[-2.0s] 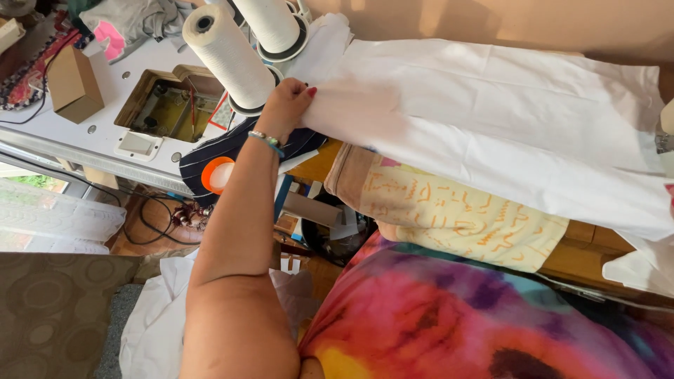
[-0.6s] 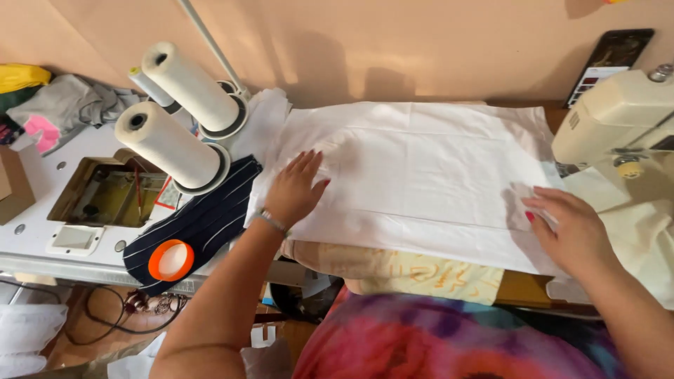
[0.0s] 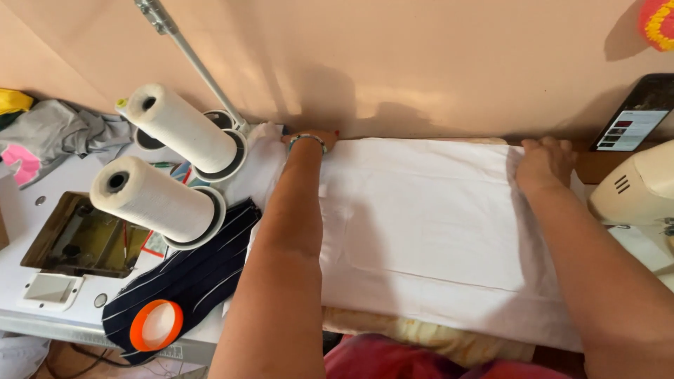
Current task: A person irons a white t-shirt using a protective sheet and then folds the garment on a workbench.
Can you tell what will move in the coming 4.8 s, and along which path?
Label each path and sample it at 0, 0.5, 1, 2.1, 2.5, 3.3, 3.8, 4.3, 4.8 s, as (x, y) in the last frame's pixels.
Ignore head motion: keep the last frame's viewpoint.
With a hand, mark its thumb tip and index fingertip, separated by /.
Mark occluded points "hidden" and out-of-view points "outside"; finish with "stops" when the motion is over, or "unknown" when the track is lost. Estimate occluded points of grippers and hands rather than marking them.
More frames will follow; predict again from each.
white t-shirt with blue logo: (421, 226) (428, 230) (431, 245) (430, 257) (440, 257) (423, 248) (449, 259) (404, 256) (367, 238)
left hand: (331, 126)/(322, 133) (323, 129)/(320, 127) (282, 171)/(284, 153) (308, 258)/(303, 223) (303, 185)/(305, 192) (380, 233)/(373, 200) (452, 285)/(440, 220) (417, 256)/(417, 228) (294, 238)/(277, 200)
right hand: (536, 164)/(522, 154) (536, 172)/(538, 169) (553, 232)/(562, 228) (503, 229)/(513, 199) (583, 248)/(580, 236) (569, 246)/(582, 243) (583, 245)/(568, 218) (407, 164)/(406, 141) (305, 226)/(300, 207)

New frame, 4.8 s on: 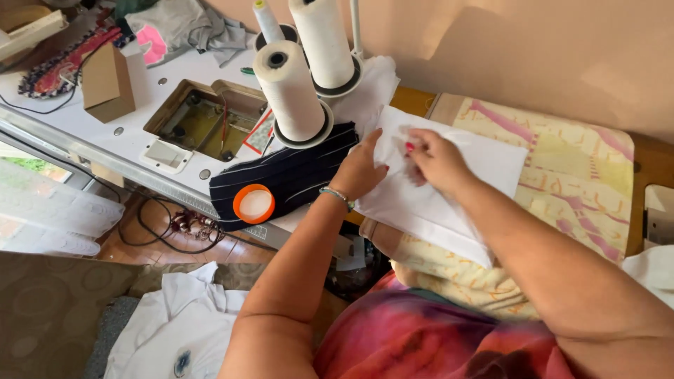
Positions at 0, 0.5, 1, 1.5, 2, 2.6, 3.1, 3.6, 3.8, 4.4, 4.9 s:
white t-shirt with blue logo: (458, 184) (441, 183) (583, 259) (513, 227) (502, 234) (511, 237) (507, 233) (513, 227) (554, 227) (506, 238) (489, 219)
left hand: (384, 168)/(378, 129) (410, 178)/(428, 160) (550, 260)/(583, 227) (522, 295)/(535, 267) (450, 280)/(444, 266) (473, 270)/(472, 245) (498, 280)/(526, 270) (512, 302)/(533, 268) (530, 261)/(535, 230) (454, 220)/(443, 207) (444, 183)/(435, 174)
right hand: (405, 156)/(403, 138) (500, 180)/(502, 179) (659, 248)/(662, 220) (560, 217)/(606, 180) (546, 182)/(551, 167) (542, 187)/(559, 180) (543, 192)/(568, 185) (561, 204)/(568, 195) (608, 184)/(640, 154) (468, 294)/(458, 283) (568, 217)/(574, 214)

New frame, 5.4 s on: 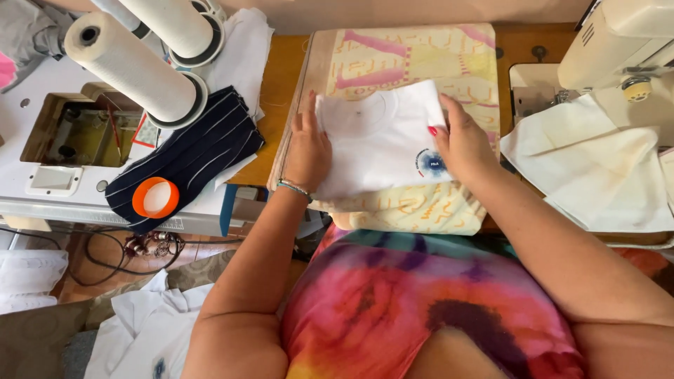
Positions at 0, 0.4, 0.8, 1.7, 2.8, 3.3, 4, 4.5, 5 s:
white t-shirt with blue logo: (379, 142) (376, 142) (375, 148) (341, 143) (396, 135) (377, 135) (231, 199) (78, 359) (78, 359)
white t-shirt with blue logo: (147, 335) (147, 335) (147, 335) (147, 335) (147, 335) (147, 335) (147, 335) (147, 335) outside
left hand: (322, 139)/(311, 93) (391, 157)/(387, 121) (362, 137)/(336, 103) (315, 136)/(295, 159) (346, 143)/(351, 126) (340, 145)/(340, 123) (104, 285)/(88, 259) outside outside
right hand: (438, 129)/(443, 98) (394, 155)/(388, 124) (392, 139)/(404, 103) (426, 130)/(429, 130) unknown

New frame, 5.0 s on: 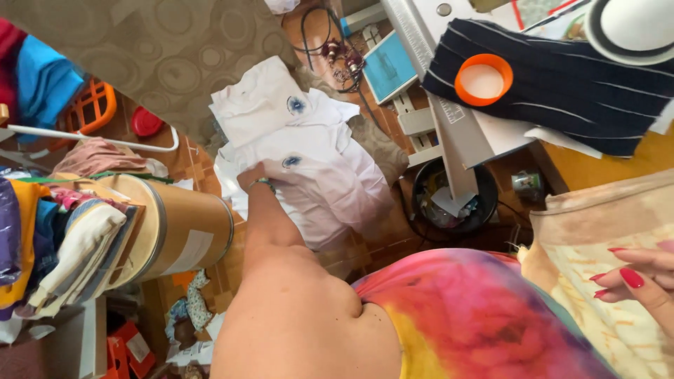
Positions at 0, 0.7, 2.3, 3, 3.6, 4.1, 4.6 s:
white t-shirt with blue logo: (311, 177) (498, 214) outside outside outside outside outside
left hand: (260, 162)/(249, 174) (411, 129)/(392, 161) unknown
right hand: (637, 269)/(619, 251) outside unknown

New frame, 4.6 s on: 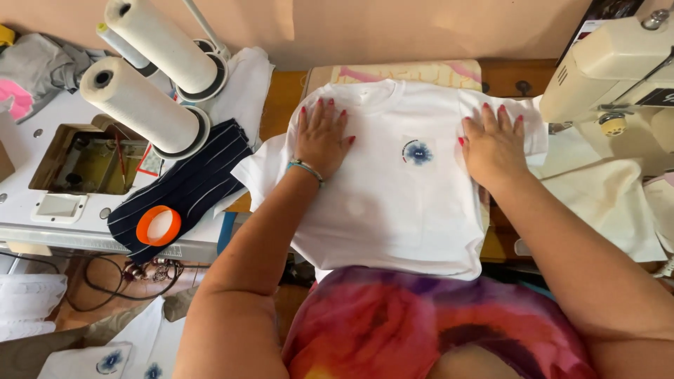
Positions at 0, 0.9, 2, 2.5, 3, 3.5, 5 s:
small translucent transfer film: (418, 153) (415, 144) (613, 318) (632, 324) (632, 376) hidden hidden
left hand: (356, 141)/(349, 114) (418, 179)/(394, 126) (450, 194)/(444, 144) (486, 268)/(504, 242) unknown
right hand: (459, 145)/(460, 123) (412, 143)/(410, 136) (628, 302)/(611, 277) (636, 336)/(638, 339) outside (617, 343)/(614, 343) (572, 275)/(585, 245)

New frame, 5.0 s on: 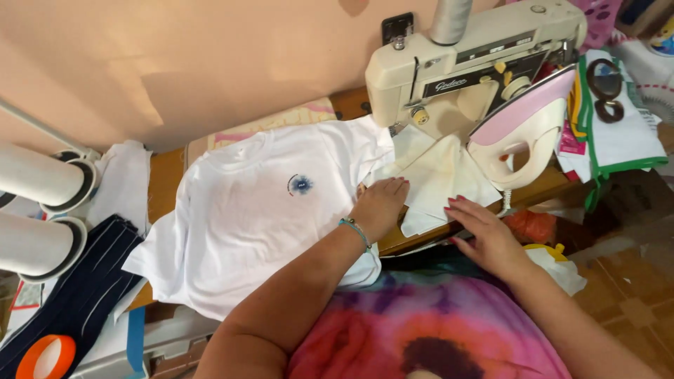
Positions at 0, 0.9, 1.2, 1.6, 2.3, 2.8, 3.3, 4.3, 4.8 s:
cream pressing cloth: (440, 177) (318, 286) (274, 218) (273, 197) (254, 203) (260, 205) stops
white and lilac iron: (523, 132) (523, 132) (523, 132) (523, 132) (523, 132) (498, 155) (431, 163) (287, 179) (287, 189)
left hand: (395, 204)/(404, 189) (222, 299)/(230, 293) (186, 192)/(187, 187) (239, 181)/(225, 164) (321, 205)/(313, 173) (319, 198)/(309, 169) (248, 189)/(244, 174) (237, 157)/(248, 151) (273, 132)/(287, 147)
right hand: (453, 239)/(448, 212) (406, 252)/(397, 247) (343, 184)/(333, 174) (332, 174)/(342, 167) (468, 197)/(466, 199) (518, 176)/(523, 165) unknown

